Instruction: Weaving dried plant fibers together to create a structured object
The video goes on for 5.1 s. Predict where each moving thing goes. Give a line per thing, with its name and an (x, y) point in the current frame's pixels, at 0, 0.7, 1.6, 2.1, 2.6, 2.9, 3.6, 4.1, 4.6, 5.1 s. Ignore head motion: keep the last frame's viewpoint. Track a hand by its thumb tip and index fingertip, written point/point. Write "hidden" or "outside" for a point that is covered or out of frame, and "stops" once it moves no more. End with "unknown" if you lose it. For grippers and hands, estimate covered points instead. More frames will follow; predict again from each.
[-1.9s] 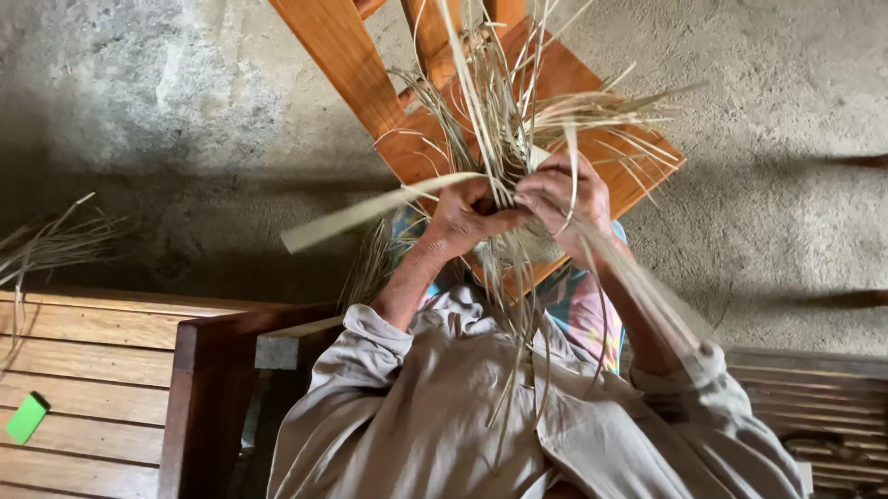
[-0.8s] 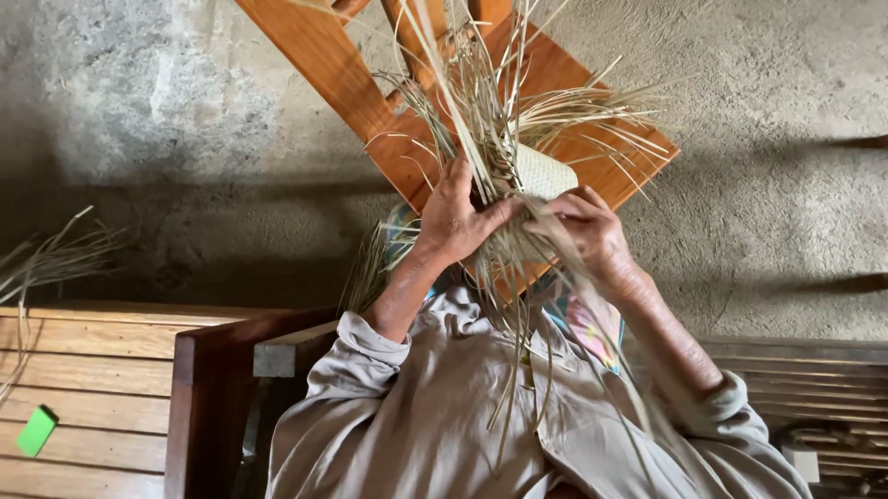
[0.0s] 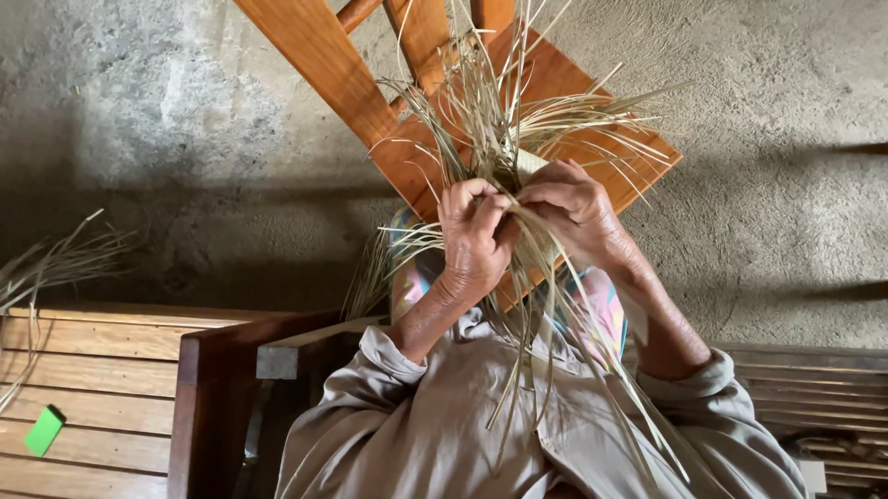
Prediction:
partly woven straw basket with loose strands: (519, 200) (523, 190) (516, 203) (509, 206) (505, 206) (505, 208) (497, 213) (493, 222) (500, 221) (501, 208)
left hand: (519, 214)/(507, 211) (513, 198)/(484, 168) (502, 220)/(484, 211) (486, 222)/(477, 221) (494, 229)/(491, 179) (490, 229)/(492, 180) (479, 213)/(476, 217) (477, 227)/(477, 236) (495, 228)/(481, 224) (502, 224)/(483, 225)
right hand: (521, 206)/(517, 199) (491, 242)/(493, 230) (524, 222)/(513, 199) (518, 219)/(517, 182) (515, 219)/(519, 178) (513, 219)/(513, 193) (520, 240)/(499, 191) (485, 215)/(504, 205) (484, 208)/(487, 199) (517, 226)/(512, 221)

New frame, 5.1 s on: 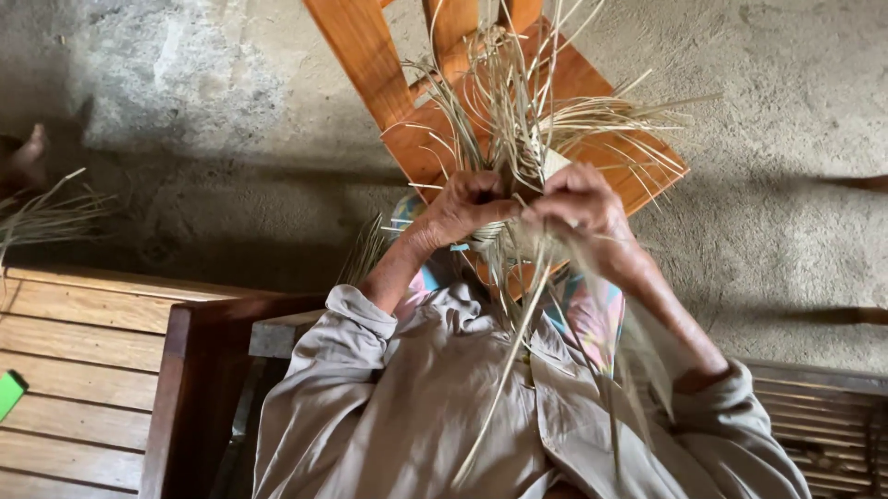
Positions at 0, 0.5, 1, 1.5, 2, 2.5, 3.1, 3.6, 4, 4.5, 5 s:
partly woven straw basket with loose strands: (524, 201) (525, 200) (526, 200) (530, 198) (537, 197) (536, 198) (545, 199) (540, 196) (545, 190) (544, 192) (536, 198)
left hand: (524, 217)/(503, 216) (531, 207)/(513, 207) (529, 214)/(503, 212) (531, 198)/(509, 211) (529, 202)/(504, 207) (536, 205)/(521, 209) (536, 205)/(505, 165) (533, 195)/(525, 186) (544, 193)/(514, 174) (542, 201)/(508, 180) (506, 210)/(495, 209)
right hand: (539, 221)/(534, 216) (543, 224)/(531, 220) (530, 193)/(535, 189) (534, 192)/(535, 192) (550, 228)/(557, 232) (556, 206)/(574, 200) (625, 221)/(570, 214) (546, 209)/(541, 193) (517, 221)/(514, 223) (534, 224)/(535, 212) (559, 230)/(572, 186)

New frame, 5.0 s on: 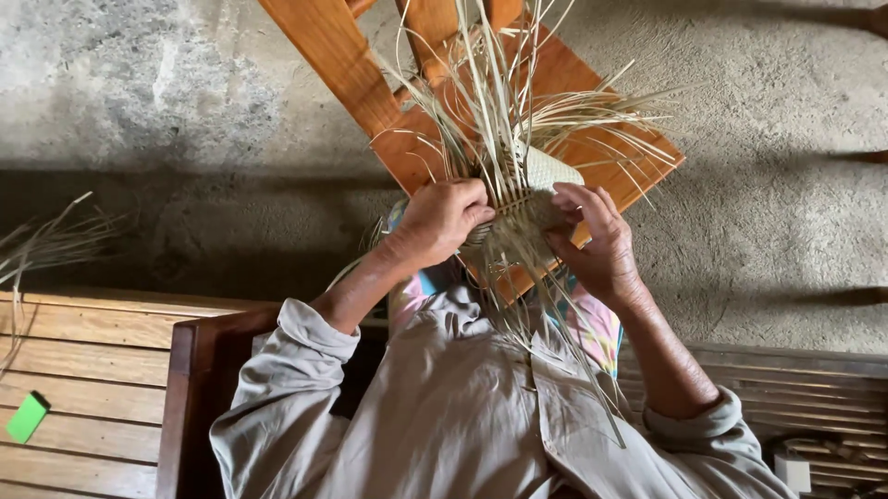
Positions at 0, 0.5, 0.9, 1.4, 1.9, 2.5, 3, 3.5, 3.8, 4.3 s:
partly woven straw basket with loose strands: (523, 201) (512, 204) (510, 210) (510, 210) (506, 207) (510, 215) (512, 216) (510, 212) stops
left hand: (494, 215)/(484, 214) (495, 224)/(494, 191) (499, 224)/(511, 193) (498, 219)/(502, 167) (496, 219)/(488, 213) (495, 216)/(490, 211) (507, 219)/(492, 213) (508, 213)/(494, 213) (516, 219)/(506, 176) (506, 212)/(495, 166)
right hand: (548, 232)/(558, 188) (534, 218)/(522, 167) (528, 215)/(522, 189) (519, 221)/(517, 191) (528, 223)/(518, 181) (479, 206)/(499, 197) (494, 202)/(493, 194) (507, 190)/(501, 187) (515, 195)/(515, 188) (506, 182)/(515, 166)

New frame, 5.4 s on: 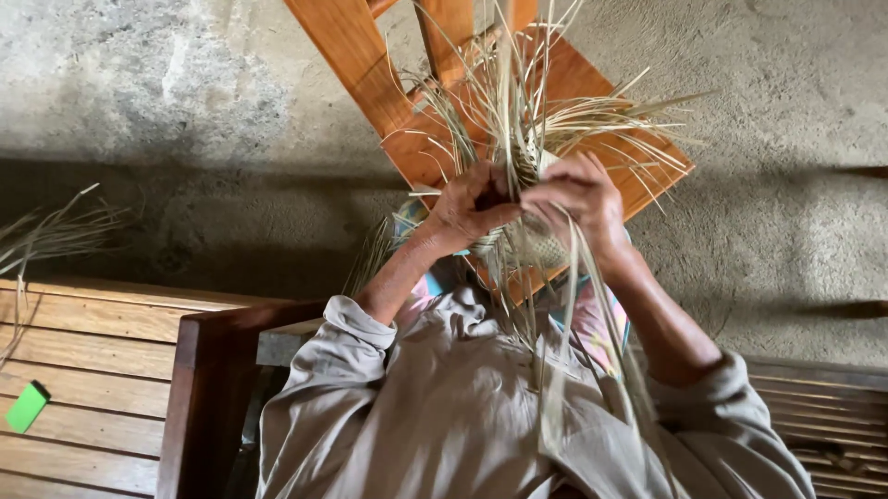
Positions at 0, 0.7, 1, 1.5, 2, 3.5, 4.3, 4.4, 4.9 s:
partly woven straw basket with loose strands: (524, 205) (525, 206) (529, 207) (532, 205) (536, 203) (551, 199) (536, 201) stops
left hand: (526, 217)/(512, 193) (522, 209)/(516, 170) (533, 212)/(517, 177) (527, 202)/(506, 166) (543, 205)/(515, 166) (550, 178)/(515, 178) (474, 167)/(470, 164) (483, 167)/(458, 159) (491, 173)/(491, 153)
right hand: (524, 202)/(525, 199) (526, 209)/(534, 202) (532, 204)/(532, 199) (538, 218)/(529, 215) (554, 222)/(551, 218) (460, 265)/(454, 257) (605, 187)/(600, 163) (608, 182)/(602, 157) (602, 195)/(591, 163)

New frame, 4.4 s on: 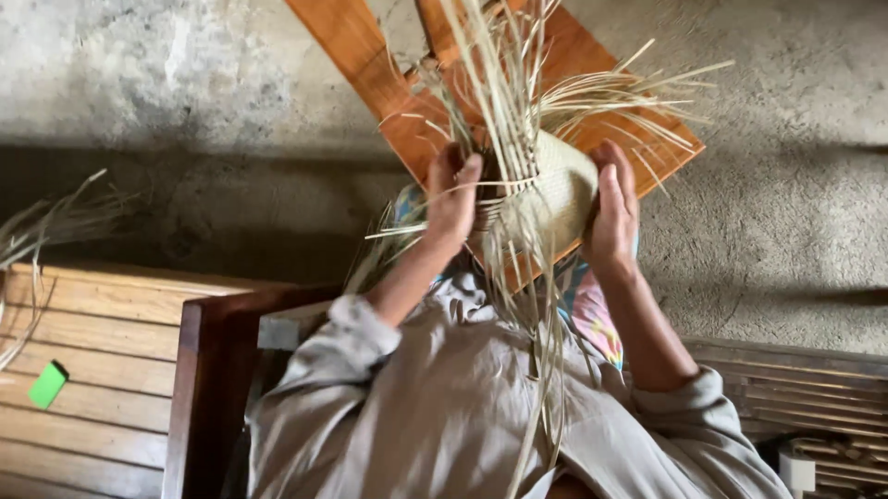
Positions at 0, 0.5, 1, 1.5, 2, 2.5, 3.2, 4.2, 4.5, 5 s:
partly woven straw basket with loose strands: (538, 187) (540, 193) (548, 197) (545, 190) (528, 190) (528, 197) (524, 200) (516, 203) (522, 194) (525, 194)
left hand: (481, 151)/(457, 143) (492, 157)/(491, 136) (500, 217)/(492, 217) (508, 210)/(495, 213) (511, 215)/(512, 177) (510, 207)/(523, 176) (510, 208)/(509, 173) (506, 209)/(502, 201) (516, 207)/(504, 199) (514, 208)/(503, 200)
right hand: (611, 166)/(606, 140) (605, 180)/(595, 146) (558, 225)/(583, 206) (546, 221)/(581, 201) (540, 215)/(538, 177) (542, 210)/(543, 179) (537, 216)/(528, 193) (508, 196)/(512, 190) (513, 201)/(518, 192) (525, 202)/(523, 177)

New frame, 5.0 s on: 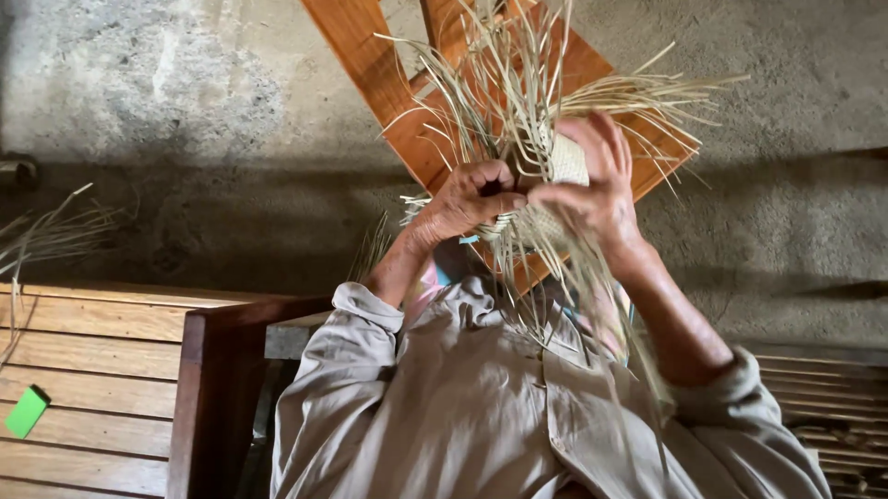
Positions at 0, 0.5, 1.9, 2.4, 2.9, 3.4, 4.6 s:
partly woven straw basket with loose strands: (536, 189) (536, 193) (548, 183) (540, 188) (545, 188) (547, 191) (558, 185)
left hand: (525, 203)/(513, 196) (526, 197)/(511, 196) (538, 193)/(509, 201) (542, 195)/(519, 200) (545, 197)/(514, 199) (542, 180)/(514, 195) (546, 164)/(507, 198)
right hand: (535, 197)/(535, 172) (533, 206)/(544, 202) (560, 210)/(555, 216) (546, 157)/(541, 159) (556, 203)/(561, 194) (662, 192)/(584, 216) (457, 245)/(461, 245)

